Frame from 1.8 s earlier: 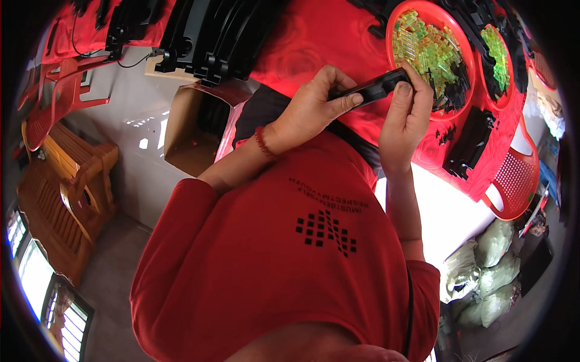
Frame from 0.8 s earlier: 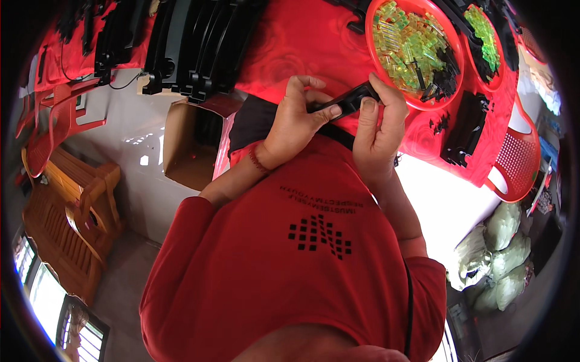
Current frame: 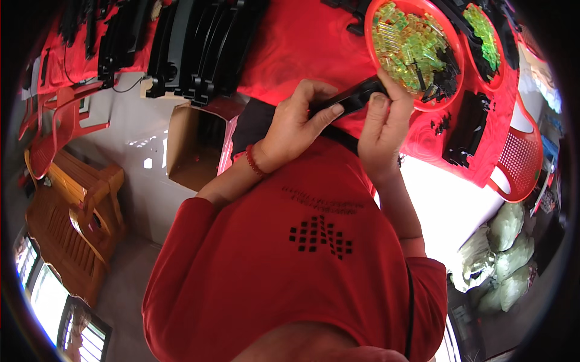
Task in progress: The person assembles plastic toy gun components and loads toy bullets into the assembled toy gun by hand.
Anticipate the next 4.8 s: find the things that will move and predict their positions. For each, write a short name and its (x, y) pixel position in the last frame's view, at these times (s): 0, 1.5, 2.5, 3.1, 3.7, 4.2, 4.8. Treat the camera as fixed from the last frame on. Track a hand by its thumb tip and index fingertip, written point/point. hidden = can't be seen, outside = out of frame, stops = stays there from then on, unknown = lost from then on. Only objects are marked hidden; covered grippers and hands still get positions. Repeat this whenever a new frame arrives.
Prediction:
black plastic toy gun magazine: (341, 102) (346, 98) (338, 103) (351, 66) (325, 54) (335, 58) (353, 80)
left hand: (340, 110)/(330, 97) (337, 103)/(340, 86) (329, 109)/(339, 81) (309, 69)/(314, 43) (329, 58)/(329, 37) (332, 61)/(343, 51) (351, 86)/(356, 72)
right hand: (377, 96)/(381, 72) (387, 82)/(387, 62) (384, 77)/(382, 60) (423, 80)/(421, 64) (374, 107)/(380, 89) (357, 109)/(360, 91) (376, 65)/(378, 62)

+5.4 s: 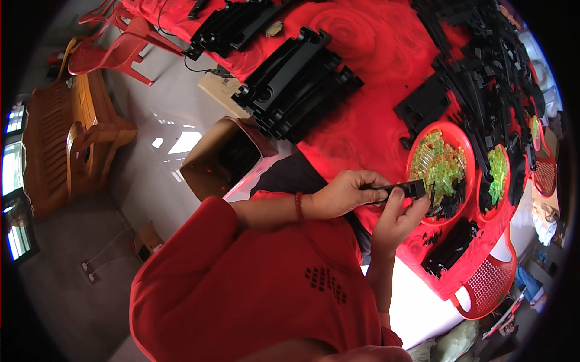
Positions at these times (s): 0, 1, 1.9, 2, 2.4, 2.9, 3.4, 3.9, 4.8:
black plastic toy gun magazine: (382, 193) (382, 179) (374, 196) (377, 194) (373, 192) (375, 193) (376, 195) (379, 190) (422, 171)
left hand: (382, 194)/(392, 187) (373, 181)/(377, 181) (373, 194)/(372, 198) (375, 196)/(374, 198) (372, 195)/(376, 179) (374, 194)/(376, 189) (357, 200)/(381, 188) (368, 193)/(371, 191) (381, 161)/(368, 133)
right hand: (395, 192)/(413, 183) (405, 168)/(403, 173) (391, 194)/(399, 192) (396, 193)/(401, 192) (385, 193)/(398, 190) (385, 187)/(398, 188) (408, 178)/(404, 183) (405, 179)/(406, 183) (447, 212)/(452, 204)

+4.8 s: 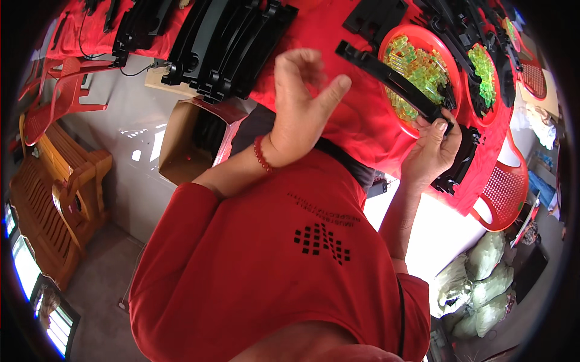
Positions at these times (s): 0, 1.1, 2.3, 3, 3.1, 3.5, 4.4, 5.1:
black plastic toy gun magazine: (398, 83) (376, 100) (365, 113) (360, 109) (349, 111) (332, 101) (328, 98) (327, 98)
translucent yellow-green toy bullet: hidden hidden hidden hidden hidden hidden (372, 89) (349, 100)
left hand: (343, 83)/(317, 58) (371, 105)/(375, 85) (364, 113)/(364, 106) (361, 114)/(361, 100) (354, 135)/(355, 97) (328, 112)/(338, 91) (316, 111)/(335, 101) (316, 112)/(334, 101)
right hand: (441, 123)/(444, 113) (421, 83)/(413, 62) (400, 90)/(402, 79) (403, 83)/(396, 84) (396, 83)/(388, 85) (389, 67)/(397, 71) (378, 87)/(375, 79) (351, 103)/(354, 95)

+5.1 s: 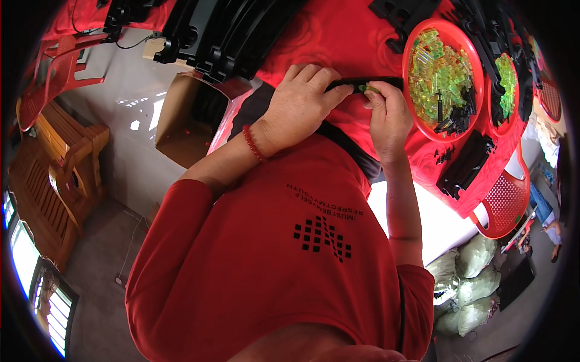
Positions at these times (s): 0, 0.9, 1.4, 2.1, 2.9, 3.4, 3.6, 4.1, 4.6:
black plastic toy gun magazine: (343, 84) (347, 85) (351, 92) (353, 91) (345, 90) stops
translucent yellow-green toy bullet: (366, 89) (371, 85) (377, 67) (384, 105) (373, 97) stops
left hand: (329, 98)/(349, 88) (327, 96)/(344, 86) (326, 106)/(345, 87) (346, 103)/(357, 84) (337, 101)/(345, 81) stops
right hand: (368, 92)/(372, 83) (367, 90)/(370, 84) (386, 68)/(384, 61) (389, 111)/(392, 103) (373, 100)/(379, 95) stops

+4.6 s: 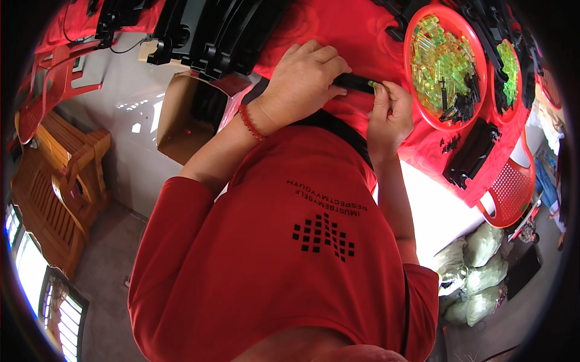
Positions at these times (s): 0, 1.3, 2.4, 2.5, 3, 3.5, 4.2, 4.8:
black plastic toy gun magazine: (345, 80) (344, 80) (351, 83) (349, 88) (352, 84) (344, 80) (347, 82) (365, 82)
translucent yellow-green toy bullet: (374, 85) (373, 87) (387, 79) (393, 81) (382, 96) (371, 98) (393, 97) hidden
left hand: (338, 91)/(346, 70) (340, 91)/(346, 70) (332, 103)/(335, 70) (334, 86)/(360, 64) (340, 92)/(350, 70) (332, 89)/(343, 69) (329, 89)/(342, 69) (338, 100)/(345, 74)
right hand: (376, 88)/(382, 84) (374, 90)/(379, 86) (398, 82)/(396, 77) (403, 84)/(401, 79) (386, 101)/(390, 94) (369, 103)/(377, 98) (393, 101)/(398, 92) (440, 82)/(440, 71)

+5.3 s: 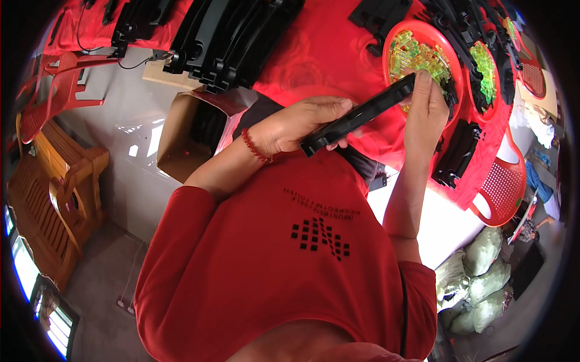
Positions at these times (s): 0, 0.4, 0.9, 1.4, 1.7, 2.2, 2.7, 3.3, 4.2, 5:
black plastic toy gun magazine: (362, 114) (356, 96) (352, 90) (345, 90) (350, 91) (355, 94) (351, 86) (346, 81) stops
left hand: (345, 100)/(362, 116) (337, 87)/(358, 97) (340, 91)/(350, 93) (337, 89)/(344, 93) (339, 90)/(348, 95) (345, 93)/(351, 97) (336, 85)/(345, 89) (327, 75)/(343, 84) (335, 83)/(337, 86) (337, 84)/(339, 89)
right hand: (423, 75)/(409, 70) (406, 94)/(402, 81) (348, 114)/(363, 82) (342, 112)/(353, 83) (345, 111)/(358, 85) (350, 109)/(364, 87) (348, 106)/(368, 65) (387, 94)/(390, 81) (341, 103)/(358, 76) (343, 104)/(353, 84)

